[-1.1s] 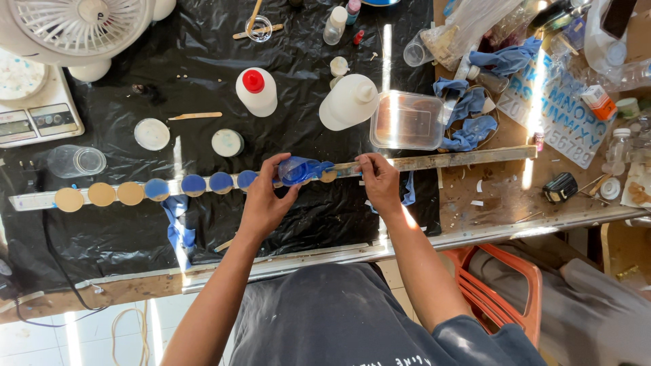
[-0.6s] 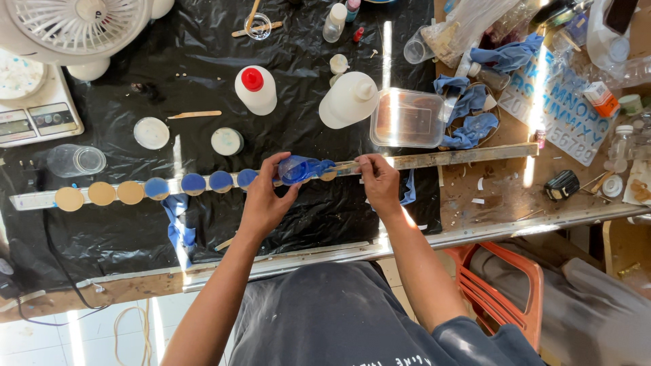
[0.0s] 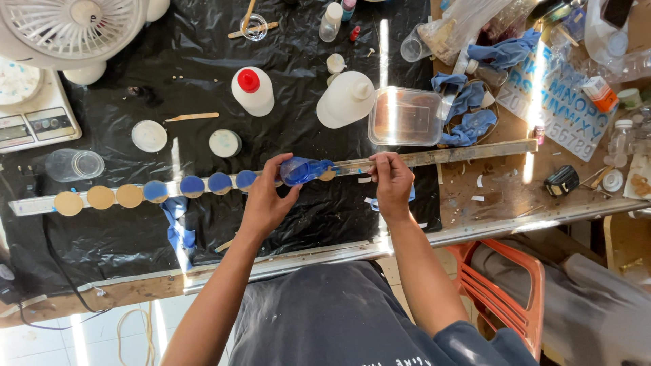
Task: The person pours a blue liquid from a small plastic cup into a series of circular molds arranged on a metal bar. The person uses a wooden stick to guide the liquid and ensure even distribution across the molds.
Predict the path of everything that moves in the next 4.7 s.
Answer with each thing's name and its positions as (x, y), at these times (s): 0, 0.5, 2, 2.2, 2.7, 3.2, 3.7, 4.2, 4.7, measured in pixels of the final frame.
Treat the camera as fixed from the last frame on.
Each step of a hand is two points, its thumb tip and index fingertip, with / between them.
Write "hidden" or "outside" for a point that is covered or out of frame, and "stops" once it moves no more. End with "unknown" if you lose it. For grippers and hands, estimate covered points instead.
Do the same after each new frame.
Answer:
wooden stirring stick: (354, 163) (338, 173) (351, 165) (351, 165) (352, 169) (352, 168) (349, 167) (340, 169) (357, 166)
left hand: (299, 185)/(289, 151) (306, 190)/(304, 156) (303, 184)/(295, 152) stops
right hand: (381, 155)/(369, 160) (360, 158)/(350, 165) (369, 155)/(362, 158) (367, 155)/(361, 158) (372, 156)/(364, 161) (372, 156)/(365, 160) (366, 157)/(360, 161) (354, 159)/(349, 162) (384, 157)/(373, 161)

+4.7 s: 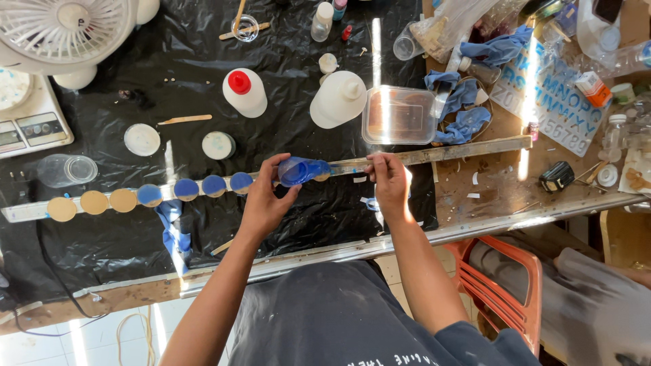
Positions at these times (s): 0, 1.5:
small plastic cup of blue liquid: (298, 171) (247, 231)
wooden stirring stick: (352, 166) (244, 219)
left hand: (298, 186)/(287, 154) (242, 244)/(233, 209)
right hand: (378, 156)/(367, 160) (289, 235)/(299, 206)

